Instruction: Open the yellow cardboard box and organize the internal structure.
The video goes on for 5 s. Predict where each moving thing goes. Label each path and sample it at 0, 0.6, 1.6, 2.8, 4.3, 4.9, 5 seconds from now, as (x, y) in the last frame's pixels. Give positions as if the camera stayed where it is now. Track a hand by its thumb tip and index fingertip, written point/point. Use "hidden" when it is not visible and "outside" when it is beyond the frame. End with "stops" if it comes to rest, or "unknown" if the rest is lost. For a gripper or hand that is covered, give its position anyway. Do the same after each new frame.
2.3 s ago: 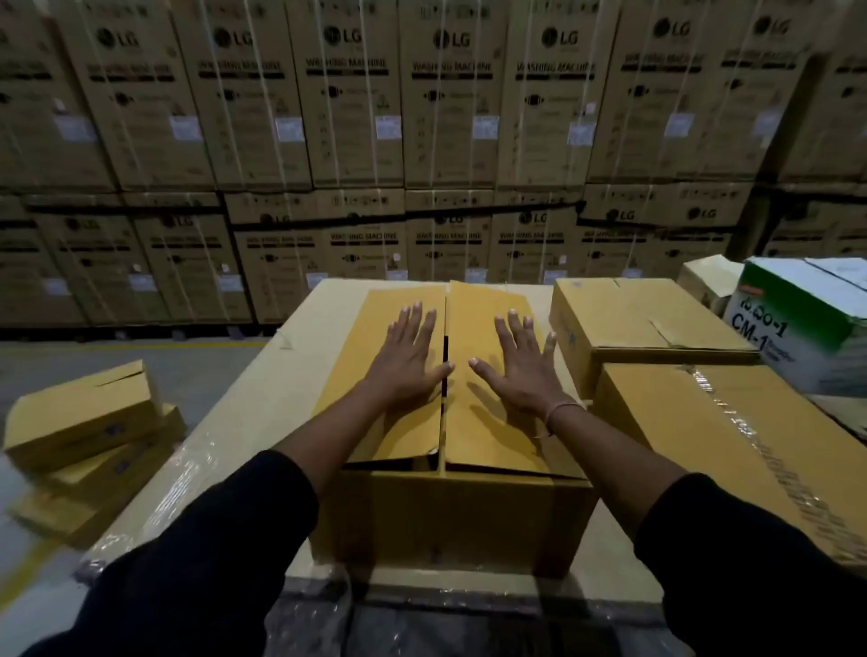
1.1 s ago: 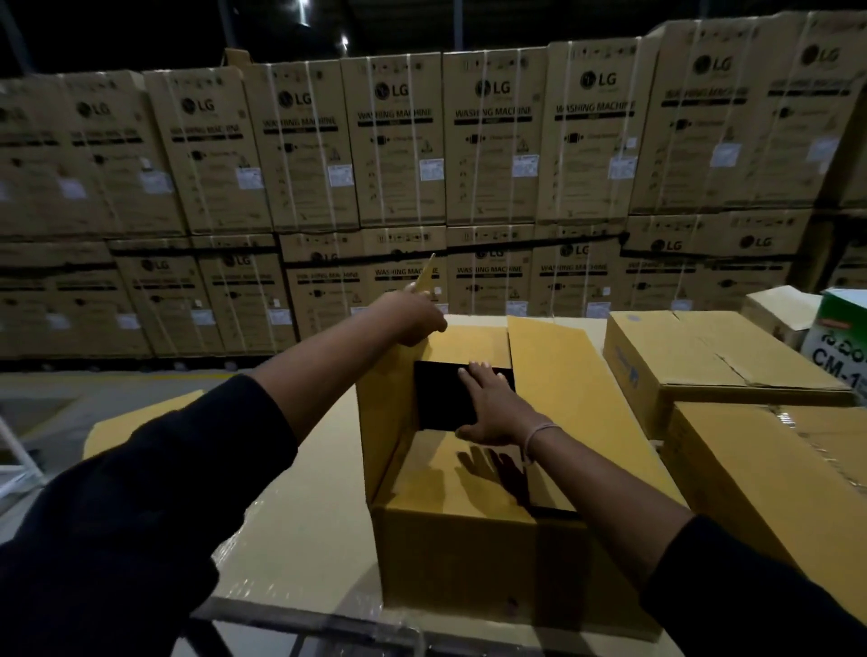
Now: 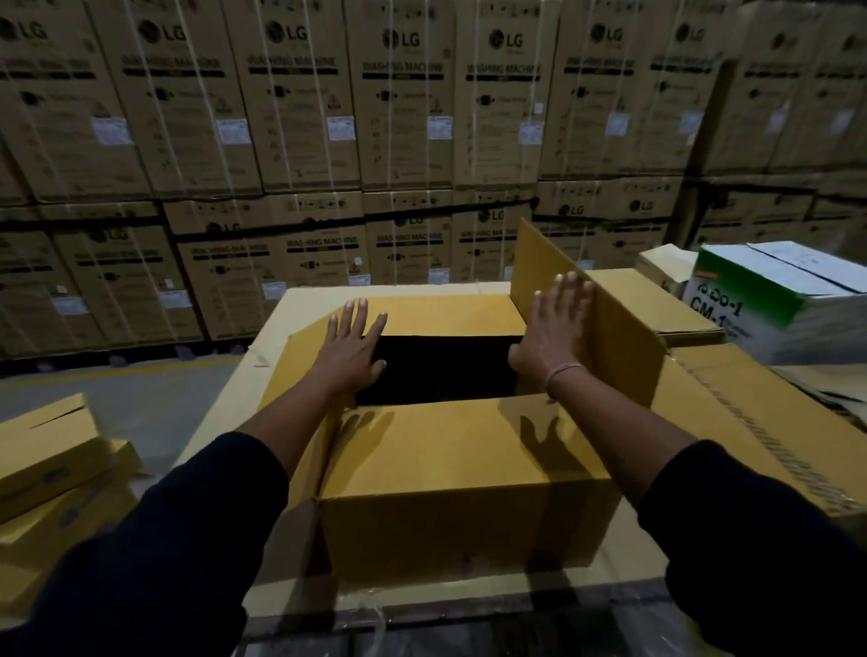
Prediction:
large yellow cardboard box: (458, 420) (459, 422) (444, 406) (454, 420) (479, 436) (518, 462) (521, 470)
left hand: (384, 360)/(381, 310) (405, 349)/(396, 310) (380, 332)/(360, 305) (380, 358)/(365, 332) (514, 306)/(495, 294) (624, 411)/(564, 353) (634, 436)/(567, 364)
right hand: (515, 346)/(544, 295) (531, 367)/(550, 327) (476, 286)/(501, 264) (509, 362)/(510, 358) (605, 350)/(579, 368) (642, 370)/(617, 374) (641, 374)/(616, 374)

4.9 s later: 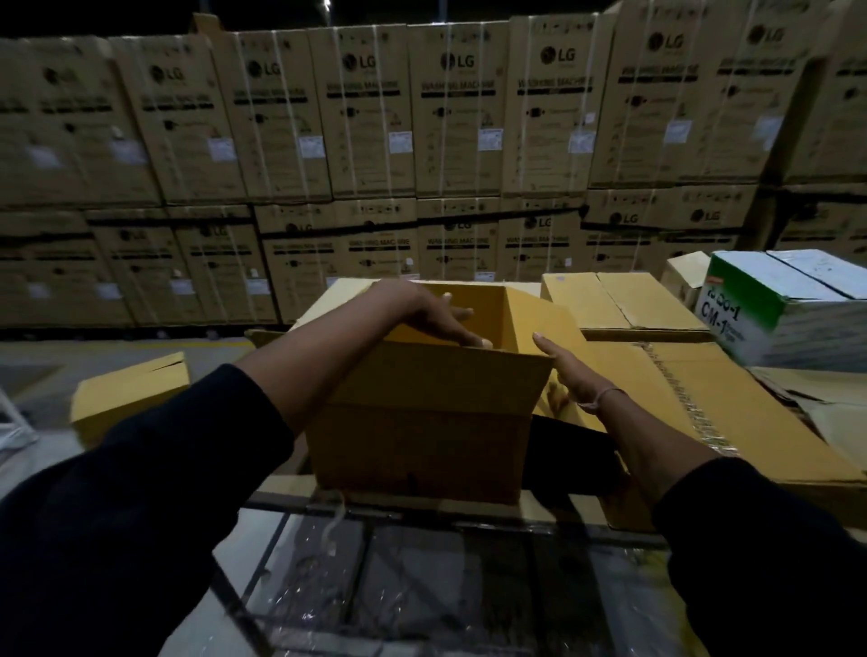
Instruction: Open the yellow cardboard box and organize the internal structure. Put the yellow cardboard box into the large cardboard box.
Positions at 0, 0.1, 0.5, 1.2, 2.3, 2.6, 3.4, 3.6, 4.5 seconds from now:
large yellow cardboard box: (427, 386) (423, 388) (428, 403) (436, 416) (424, 416) (430, 417) (403, 405) (395, 400) (407, 394)
left hand: (481, 344)/(468, 310) (483, 360)/(468, 318) (473, 431)/(457, 373) (365, 401)/(356, 357) (308, 367)/(320, 338) (320, 373)/(327, 339) (479, 350)/(472, 319) (547, 359)/(542, 327) (642, 392)/(608, 368)
right hand: (534, 330)/(534, 339) (529, 331)/(529, 338) (499, 380)/(518, 369) (508, 398)/(520, 357) (494, 372)/(494, 337) (503, 372)/(502, 337) (504, 347)/(525, 335) (564, 355)/(584, 342) (701, 397)/(725, 380)

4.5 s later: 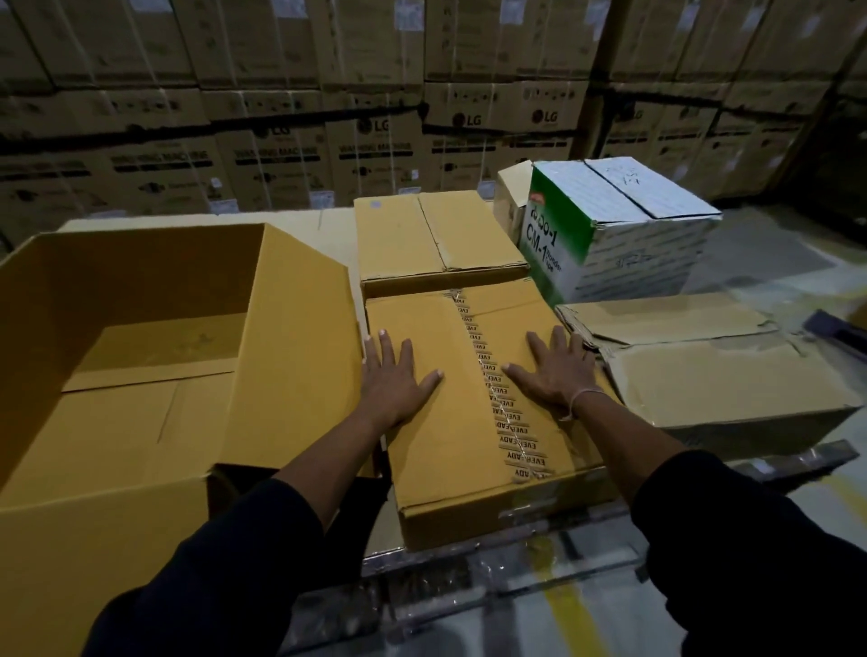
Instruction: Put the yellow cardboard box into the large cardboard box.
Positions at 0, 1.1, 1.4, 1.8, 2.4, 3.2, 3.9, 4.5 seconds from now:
smaller pale yellow cardboard box: (436, 247) (436, 247) (436, 247) (432, 241) (435, 195) (364, 141) (109, 200) (46, 314)
left hand: (439, 370)/(404, 338) (409, 283)/(385, 262) (399, 263)/(369, 252) (405, 249)/(370, 249) (396, 180)/(360, 186) (276, 125)/(230, 117) outside outside
right hand: (504, 365)/(533, 333) (477, 277)/(499, 254) (471, 257)/(493, 241) (470, 235)/(497, 233) (481, 169)/(511, 171) (414, 117)/(466, 118) (133, 187)/(236, 159) (7, 326)/(130, 290)

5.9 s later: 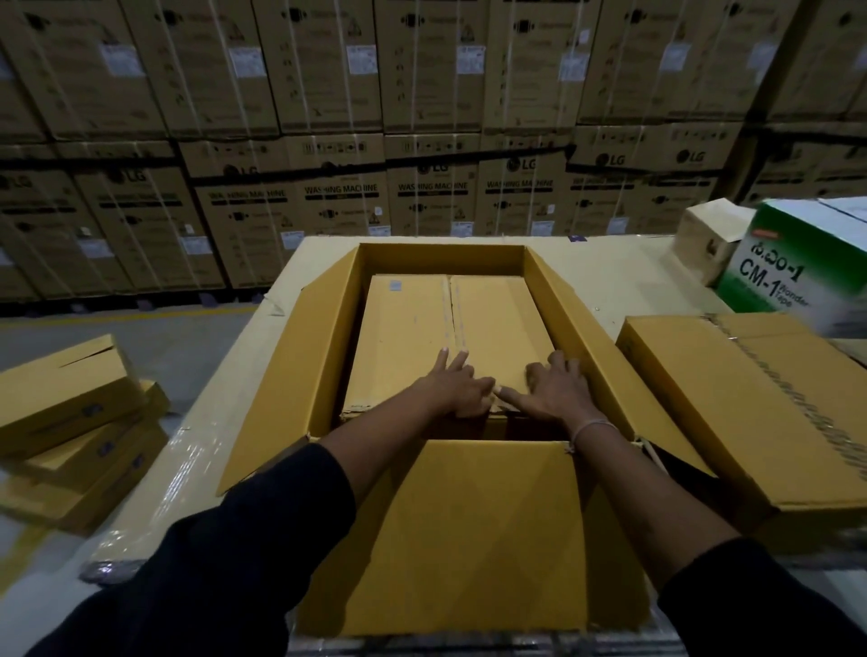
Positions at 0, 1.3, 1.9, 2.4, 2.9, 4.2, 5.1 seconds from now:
left hand: (487, 396)/(483, 378) (344, 350)/(330, 327) (364, 340)/(349, 316) (380, 324)/(366, 287) (374, 294)/(367, 262) (407, 293)/(400, 261) (383, 295)/(380, 262)
right hand: (497, 386)/(532, 379) (404, 383)/(409, 359) (522, 318)/(542, 295) (527, 334)/(544, 281) (505, 329)/(508, 287) (485, 269)/(476, 236) (491, 314)/(503, 342)

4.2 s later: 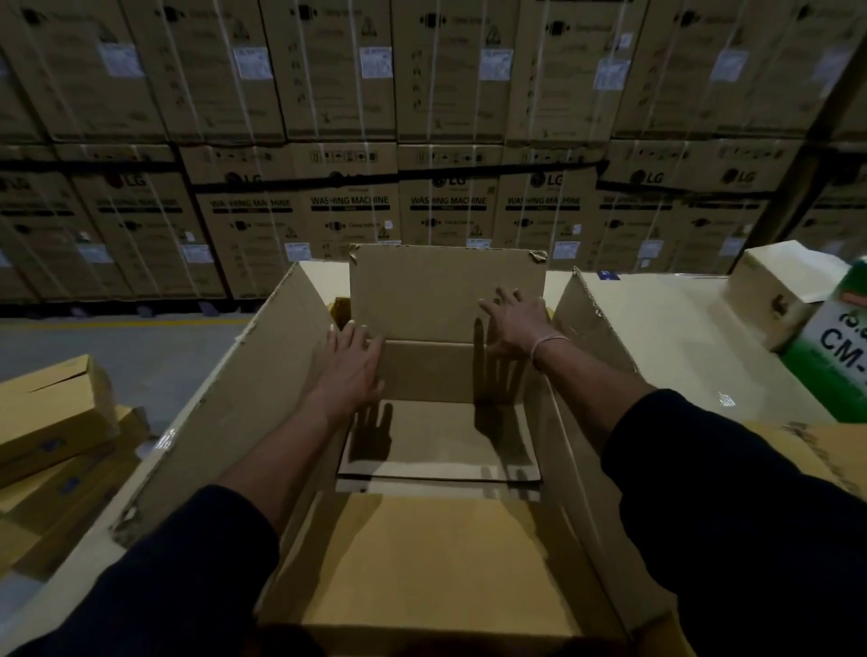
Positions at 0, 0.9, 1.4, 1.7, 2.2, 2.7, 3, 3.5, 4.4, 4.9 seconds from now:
smaller pale yellow cardboard box: (436, 454) (427, 480) (418, 516) (415, 531) (412, 525) (404, 519) (400, 521) (411, 519) (405, 530) (404, 542)
left hand: (385, 379)/(380, 333) (346, 395)/(346, 345) (333, 399)/(325, 365) (334, 430)/(331, 377) (317, 483)/(324, 417) (294, 495)/(299, 433) (286, 439)/(278, 400) (293, 457)/(277, 392) (317, 453)/(311, 386) (271, 474)/(265, 418)
right hand: (492, 346)/(483, 299) (493, 429)/(509, 468) outside/(547, 547) outside/(569, 541) (578, 498)/(597, 436) (606, 527)/(627, 430) (580, 474)/(607, 423) (585, 466)/(610, 404) (586, 464)/(605, 386) (616, 490)/(635, 404)

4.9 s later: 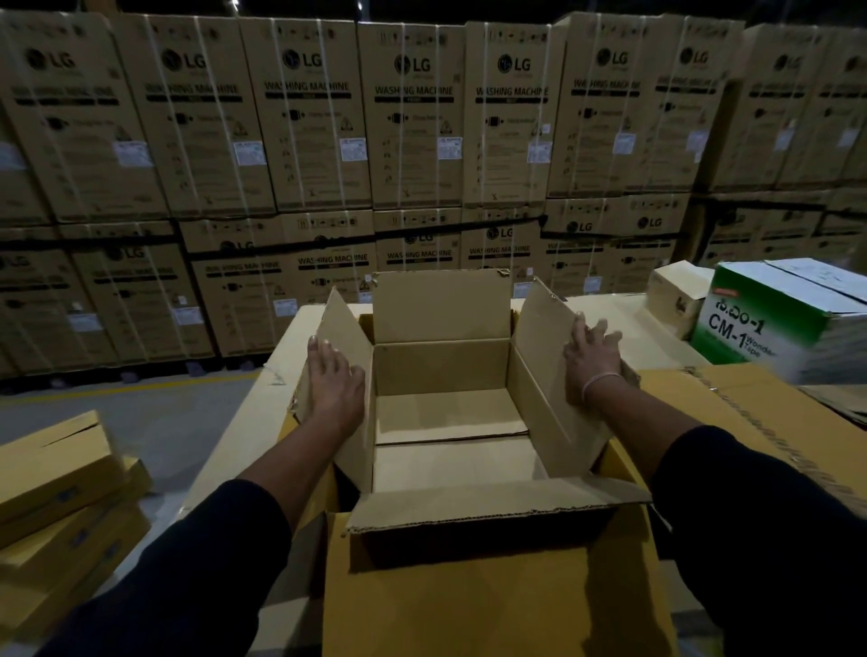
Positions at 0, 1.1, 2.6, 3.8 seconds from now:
smaller pale yellow cardboard box: (451, 420) (450, 420) (451, 420) (484, 412)
left hand: (358, 399)/(348, 368) (330, 388)/(315, 355) (387, 383)/(373, 339) (563, 339)/(535, 311)
right hand: (570, 386)/(574, 336) (569, 367)/(576, 340) (568, 374)/(589, 325) (603, 323)/(627, 296)

